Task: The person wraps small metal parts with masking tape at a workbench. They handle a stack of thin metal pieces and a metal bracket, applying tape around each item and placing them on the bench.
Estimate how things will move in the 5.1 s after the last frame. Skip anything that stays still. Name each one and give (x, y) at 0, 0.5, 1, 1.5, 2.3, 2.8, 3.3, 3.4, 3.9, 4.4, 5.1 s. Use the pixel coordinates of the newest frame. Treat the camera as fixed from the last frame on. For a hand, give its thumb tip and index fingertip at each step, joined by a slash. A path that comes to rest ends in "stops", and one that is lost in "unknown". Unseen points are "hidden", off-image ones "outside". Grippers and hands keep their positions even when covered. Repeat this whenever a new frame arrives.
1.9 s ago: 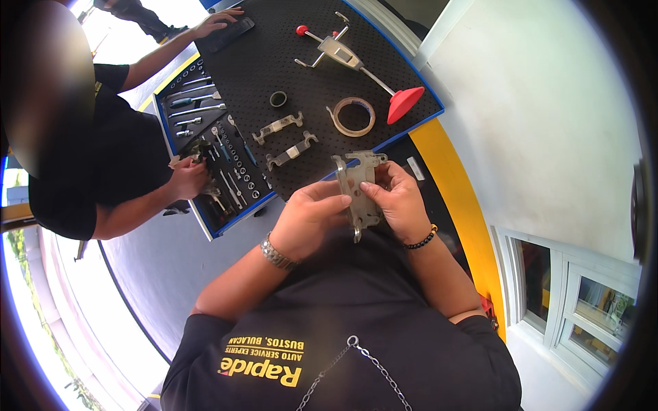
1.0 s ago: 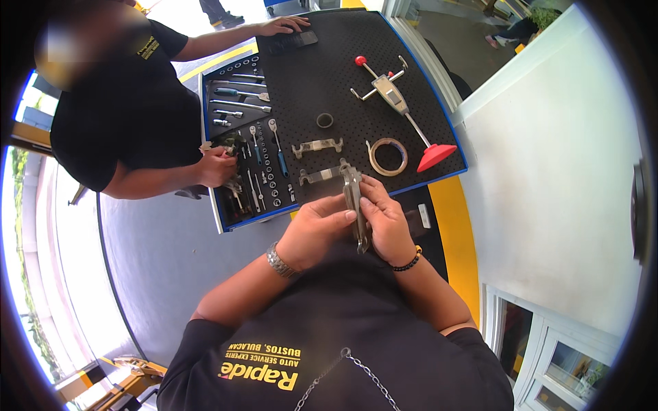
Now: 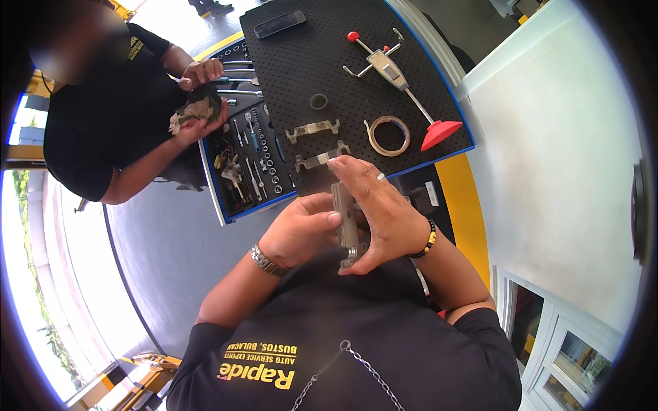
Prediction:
stack of thin metal brackets: (345, 221) (353, 219) (370, 212) (347, 212) (318, 205) (320, 179) (303, 157) (307, 157) (345, 168) (351, 167) (355, 172)
roll of masking tape: (389, 136) (389, 136) (389, 136) (389, 136) (389, 136) (388, 133) (382, 146) (378, 165) (376, 196) (372, 193) (372, 205)
left hand: (335, 214)/(354, 202) (339, 212)/(361, 202) (304, 213)/(299, 171) (331, 226)/(341, 198) (316, 224)/(320, 215) (325, 203)/(327, 189) (314, 174)/(312, 157) (320, 179)/(318, 156) (344, 200)/(347, 167) (344, 191)/(352, 165) (348, 175)/(354, 183)
right hand: (345, 266)/(336, 162) (339, 263)/(330, 168) (424, 249)/(346, 149) (395, 204)/(334, 156) (323, 167)/(284, 195) (363, 134)/(358, 149) (381, 158)/(382, 151) (383, 176)/(381, 168) (383, 210)/(385, 192) (374, 205)/(379, 187) (368, 209)/(372, 191)

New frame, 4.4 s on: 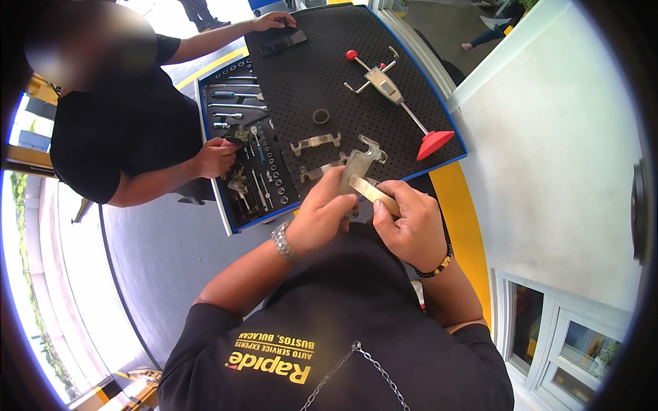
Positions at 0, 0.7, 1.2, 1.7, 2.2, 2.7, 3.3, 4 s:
stack of thin metal brackets: (355, 175) (359, 179) (363, 178) (367, 185) (382, 200) (383, 196) (378, 204) (409, 215)
roll of masking tape: (375, 195) (375, 207) (380, 205) (389, 206) (408, 215) (409, 219) (396, 214) (381, 207)
left hand: (349, 196)/(355, 173) (352, 182)/(357, 189) (353, 182)/(365, 175) (357, 184)/(368, 153) (371, 193)/(389, 172) (375, 188)/(383, 170) (369, 201)/(377, 182) (379, 214)/(373, 179)
right hand: (378, 206)/(381, 190) (373, 210)/(375, 194) (372, 199)/(380, 190) (375, 201)/(383, 188) (385, 213)/(403, 198) (395, 205)/(401, 205) (377, 205)/(372, 217) (409, 214)/(406, 218)

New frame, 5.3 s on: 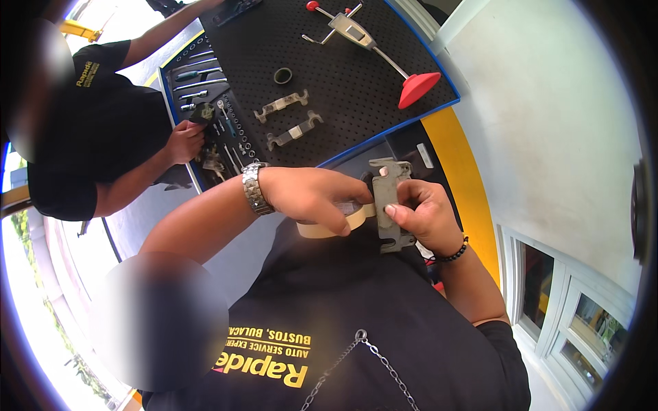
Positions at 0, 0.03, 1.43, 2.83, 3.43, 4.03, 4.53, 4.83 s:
stack of thin metal brackets: (388, 204) (387, 202) (363, 161) (380, 131) (379, 127) (401, 109) (412, 88) (456, 98)
roll of masking tape: (333, 221) (333, 223) (339, 197) (358, 192) (347, 180) (371, 185) (388, 168) (453, 209)
left hand: (349, 229)/(362, 213) (355, 225)/(363, 212) (359, 153)/(366, 160) (369, 195)/(392, 139) (349, 132)/(374, 124) (374, 160)/(395, 110) (388, 142)/(388, 64) (375, 162)/(424, 80)
right hand: (387, 207)/(394, 210) (387, 206)/(395, 209) (378, 166)/(389, 162) (405, 167)/(411, 146) (401, 151)/(417, 116) (418, 131)/(448, 93) (424, 109)/(454, 72) (461, 107)/(514, 70)

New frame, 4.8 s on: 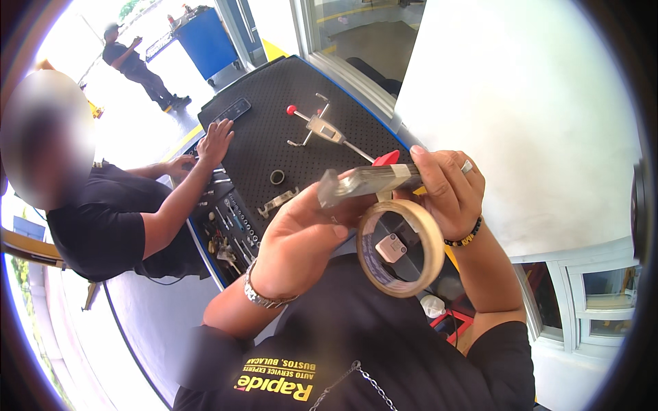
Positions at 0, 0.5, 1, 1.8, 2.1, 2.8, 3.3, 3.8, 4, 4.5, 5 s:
stack of thin metal brackets: (385, 178) (613, 199) hidden (472, 151) (317, 189) (264, 264) (257, 270) (286, 265) (296, 260) (302, 253) (290, 257)
roll of masking tape: (401, 248) (549, 260) (587, 297) (463, 208) (359, 197) (324, 244) (300, 249) (313, 252) (325, 254) (328, 250) (314, 254)
left hand: (340, 230)/(361, 174) (560, 190)/(599, 163) unknown
right hand: (392, 181)/(414, 144) (579, 172)/(603, 127) unknown

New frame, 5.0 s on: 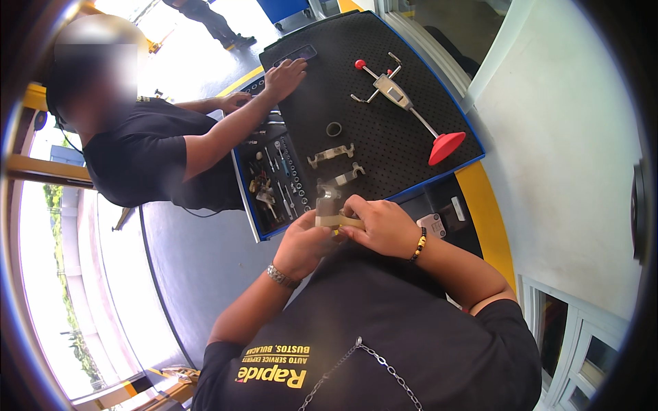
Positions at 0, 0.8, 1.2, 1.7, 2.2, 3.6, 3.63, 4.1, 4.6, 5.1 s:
stack of thin metal brackets: (328, 216) (314, 216) (307, 215) (315, 221) (298, 218) (300, 226) (306, 220) (317, 211) (315, 212) (324, 214)
roll of masking tape: (353, 219) (332, 221) hidden hidden hidden (405, 141) stops
left hand: (329, 227)/(334, 211) (316, 221)/(321, 215) (314, 218)/(312, 210) (322, 229)/(315, 217) (313, 227)/(301, 217) (314, 236)/(309, 223) (319, 236)/(313, 222) (330, 208)/(336, 198) (310, 213)/(326, 205) (326, 218)/(326, 209)
right hand: (345, 230)/(352, 212) (328, 230)/(333, 213) (320, 226)/(321, 216) (326, 231)/(324, 223) (319, 199)/(324, 196) (367, 181)/(368, 155) (359, 191)/(359, 161) (339, 250)/(292, 192) (339, 251)/(277, 213) (351, 254)/(324, 150)

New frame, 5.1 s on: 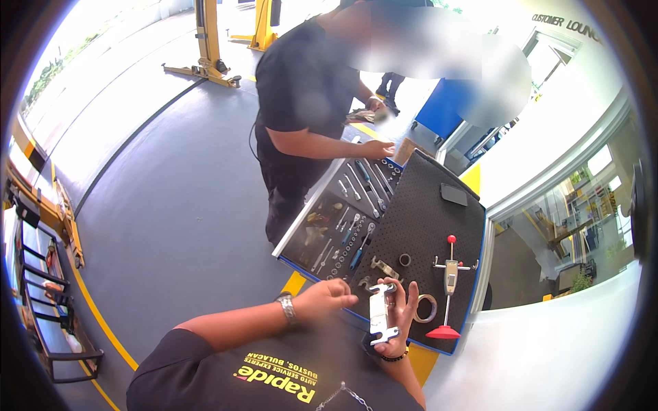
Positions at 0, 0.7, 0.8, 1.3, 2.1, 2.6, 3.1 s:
stack of thin metal brackets: (378, 313) (391, 339) (390, 337) (375, 332) (320, 286) (336, 281) (367, 289)
left hand: (352, 305)/(353, 298) outside outside/(510, 403) (356, 338)/(382, 313) (312, 292)/(329, 281) (330, 282)/(340, 269) (361, 293)/(364, 279)
right hand: (373, 351)/(416, 281) (402, 365)/(421, 311) (408, 353)/(414, 312) (398, 339)/(378, 296) (383, 295)/(393, 283) (378, 298)/(383, 289) (369, 298)/(374, 288)

